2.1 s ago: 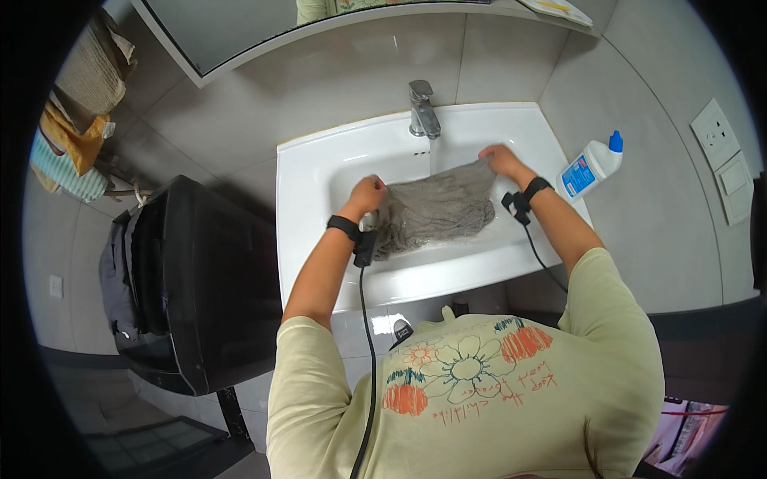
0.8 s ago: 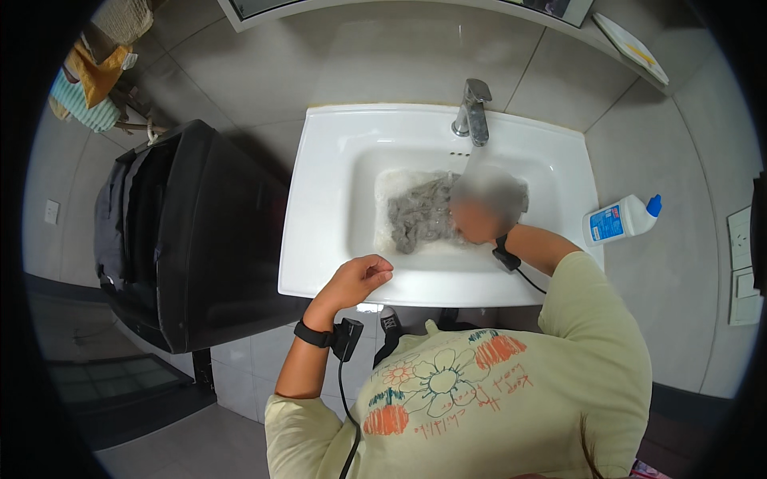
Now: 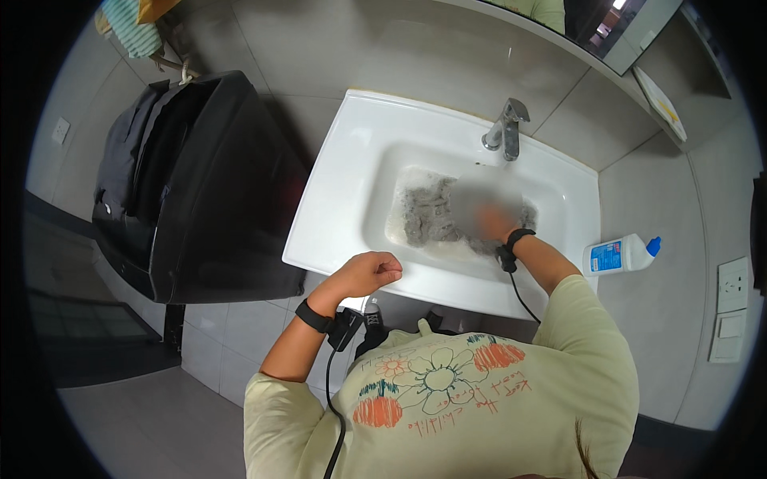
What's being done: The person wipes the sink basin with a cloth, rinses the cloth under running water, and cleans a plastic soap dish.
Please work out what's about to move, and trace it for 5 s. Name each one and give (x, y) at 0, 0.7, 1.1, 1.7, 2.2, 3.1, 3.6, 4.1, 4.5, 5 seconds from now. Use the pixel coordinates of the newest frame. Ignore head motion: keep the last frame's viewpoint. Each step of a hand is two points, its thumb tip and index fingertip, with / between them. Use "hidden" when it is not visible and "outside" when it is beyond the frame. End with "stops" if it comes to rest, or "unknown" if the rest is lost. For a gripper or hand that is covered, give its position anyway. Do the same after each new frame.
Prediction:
gray cloth: (446, 213) (535, 178) (541, 216) (509, 248) (499, 242) (466, 187) (468, 194) (472, 202) (467, 223) (451, 200)
left hand: (399, 275)/(397, 272) (410, 262)/(409, 261) (434, 241)/(436, 236) (454, 224)/(450, 222) (459, 245)/(479, 215) (467, 185)/(466, 171) (437, 159)/(452, 179) (474, 226)/(474, 200) (450, 236)/(450, 207) (448, 198)/(446, 200)
right hand: (480, 227)/(472, 214) (584, 149)/(585, 133) (576, 208)/(578, 192) (539, 282)/(542, 272) (540, 249)/(540, 238) (462, 216)/(482, 170) (476, 175)/(472, 164) (474, 188)/(488, 172) (467, 201)/(469, 206) (473, 234)/(479, 180)

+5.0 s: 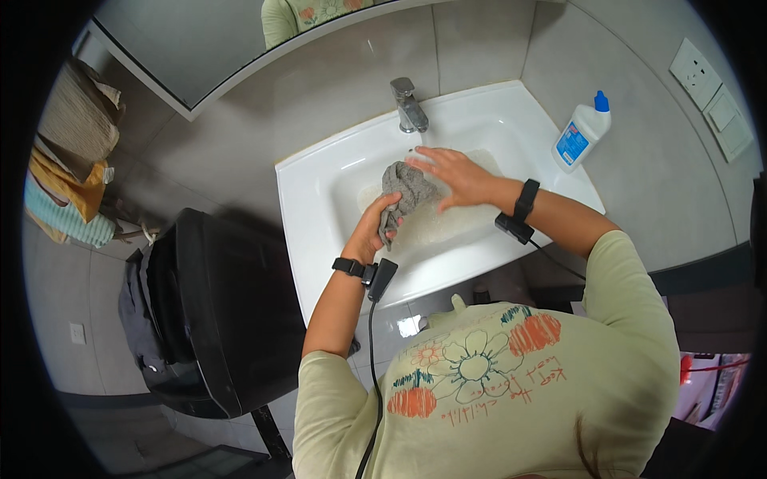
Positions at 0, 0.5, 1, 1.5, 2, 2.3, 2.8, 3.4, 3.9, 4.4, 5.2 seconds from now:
gray cloth: (406, 194) (420, 199) (427, 192) (420, 198) (366, 245) (361, 260) (368, 253) (382, 252) (394, 243) (409, 183) (397, 69)
left hand: (401, 195)/(404, 197) (431, 216)/(424, 209) (420, 212)/(415, 179) (400, 219)/(393, 199) (377, 267)/(354, 256) (373, 281)/(349, 272) (379, 274)/(355, 262) (393, 274)/(368, 261) (404, 266)/(380, 253) (438, 210)/(401, 193) (406, 96)/(410, 97)
right hand: (441, 209)/(414, 163) (444, 193)/(406, 182) (438, 204)/(428, 181) (452, 203)/(439, 184) (456, 198)/(457, 199) (440, 197)/(441, 194) (453, 116)/(443, 104) (449, 140)/(418, 124) (433, 122)/(402, 110) (421, 185)/(420, 161) (406, 79)/(391, 59)

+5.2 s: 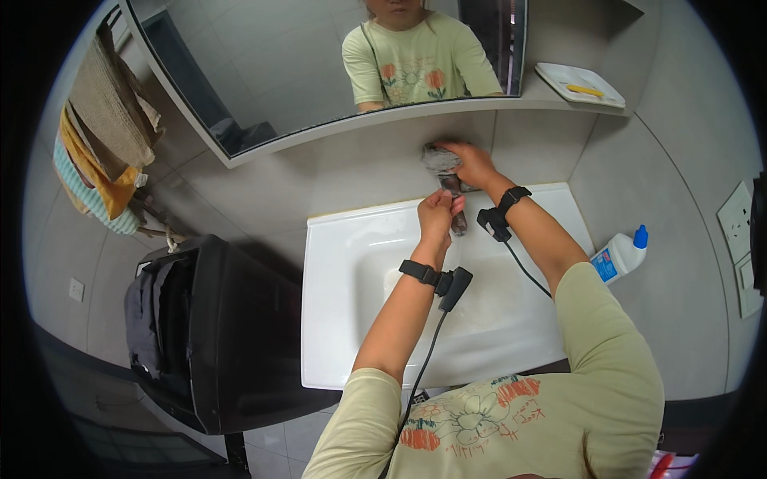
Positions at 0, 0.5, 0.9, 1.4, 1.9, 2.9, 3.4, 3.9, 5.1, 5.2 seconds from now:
gray cloth: (441, 159) (453, 159) (481, 187) (452, 219) (444, 207) (501, 274) (537, 292) (544, 208) (540, 305) (527, 317)
left hand: (444, 191)/(448, 191) (452, 209)/(453, 205) (445, 201)/(452, 198) (396, 235)/(401, 228) (403, 286)/(410, 281) (448, 229)/(444, 202) (448, 280)/(444, 257) (370, 372)/(364, 361) (352, 367)/(348, 360) (347, 366)/(342, 360)
right hand: (448, 171)/(437, 147) (467, 171)/(457, 148) (478, 194)/(483, 164) (466, 241)/(455, 224) (430, 211)/(418, 202) (520, 264)/(501, 249) (545, 290)/(548, 265) (544, 208)/(559, 192) (549, 323)/(542, 304) (535, 334)/(527, 318)

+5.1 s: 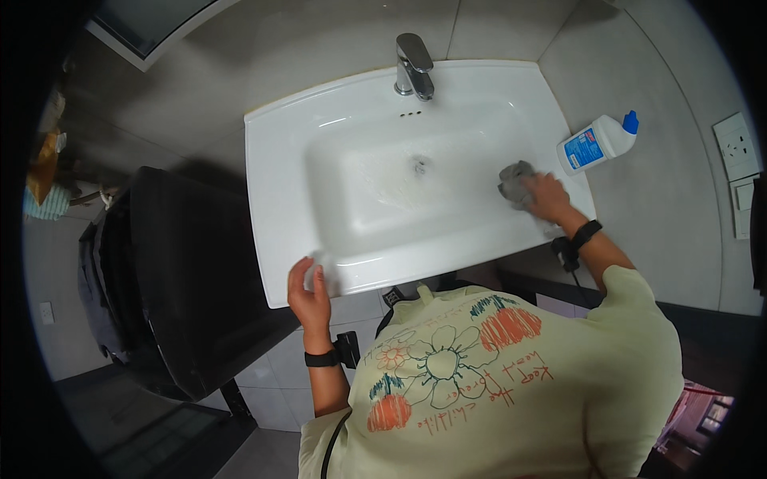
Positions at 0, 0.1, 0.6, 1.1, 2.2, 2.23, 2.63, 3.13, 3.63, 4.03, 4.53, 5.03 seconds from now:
gray cloth: (518, 184) (504, 197) (360, 227) (369, 163) (389, 166) (388, 164) (364, 134) (412, 163) (495, 176) (419, 164) (480, 153) (480, 153)
right hand: (529, 204)/(520, 183) (515, 216)/(504, 198) (369, 235)/(345, 225) (374, 158)/(373, 140) (412, 164)/(398, 144) (407, 164)/(390, 146) (380, 139)/(358, 120) (428, 190)/(426, 196) (510, 177)/(490, 172) (436, 160)/(418, 157) (451, 75)/(451, 90) (438, 137)/(436, 141)

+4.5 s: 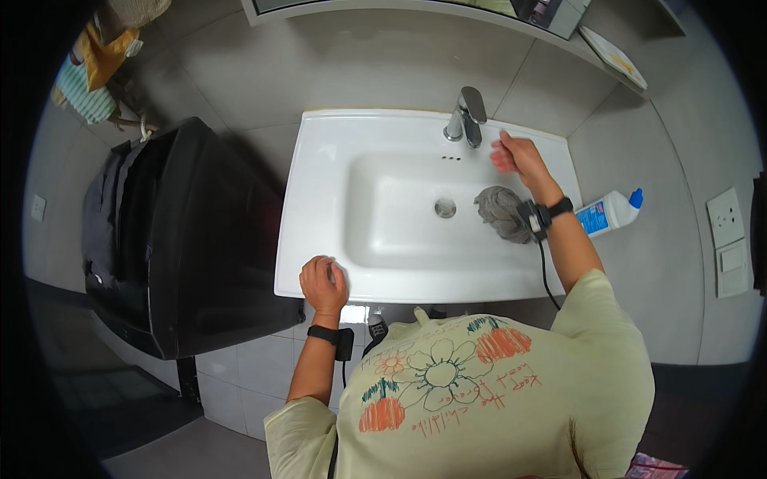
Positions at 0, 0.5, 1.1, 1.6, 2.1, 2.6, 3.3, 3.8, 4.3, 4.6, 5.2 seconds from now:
gray cloth: (503, 213) (503, 213) (503, 213) (503, 213) (503, 213) (503, 213) (503, 213) (503, 213) (503, 213) (503, 213) (492, 202)
right hand: (499, 134)/(495, 147) (470, 186)/(467, 190) (455, 202)/(458, 202) (425, 153)/(415, 157) (464, 167)/(457, 168) (450, 244)/(451, 253) (504, 201)/(498, 206) (474, 178)/(468, 180) (494, 205)/(509, 211) (532, 239)/(533, 246) (500, 203)/(498, 179)

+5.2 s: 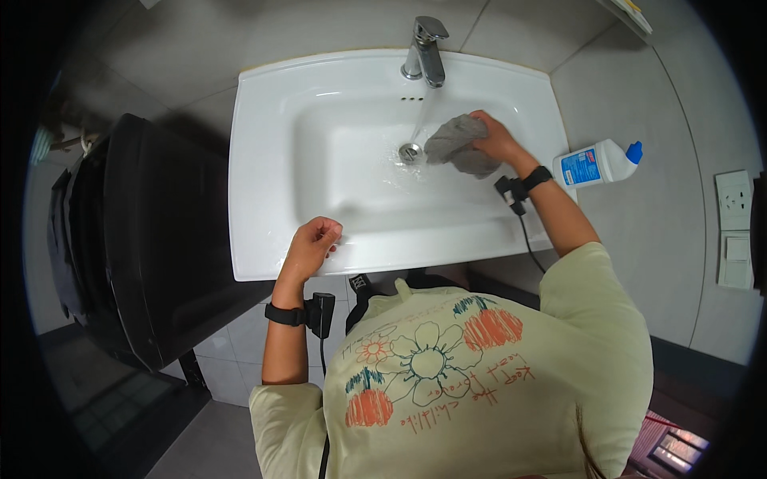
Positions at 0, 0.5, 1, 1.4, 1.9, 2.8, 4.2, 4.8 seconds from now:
gray cloth: (463, 145) (467, 177) (472, 116) (509, 137) (423, 157) (409, 113) (431, 145) (483, 169)
left hand: (339, 228)/(338, 235) (346, 235)/(348, 239) (358, 232)/(359, 237) (357, 230)/(356, 235) (349, 244)/(349, 248) (352, 244)/(351, 246) (370, 207)/(365, 195) (406, 194)/(398, 171)
right hand: (472, 145)/(470, 118) (455, 186)/(472, 159) (486, 104)/(481, 102) (511, 126)/(527, 114) (426, 147)/(431, 131) (422, 111)/(424, 87) (417, 119)/(419, 110) (498, 111)/(503, 109)

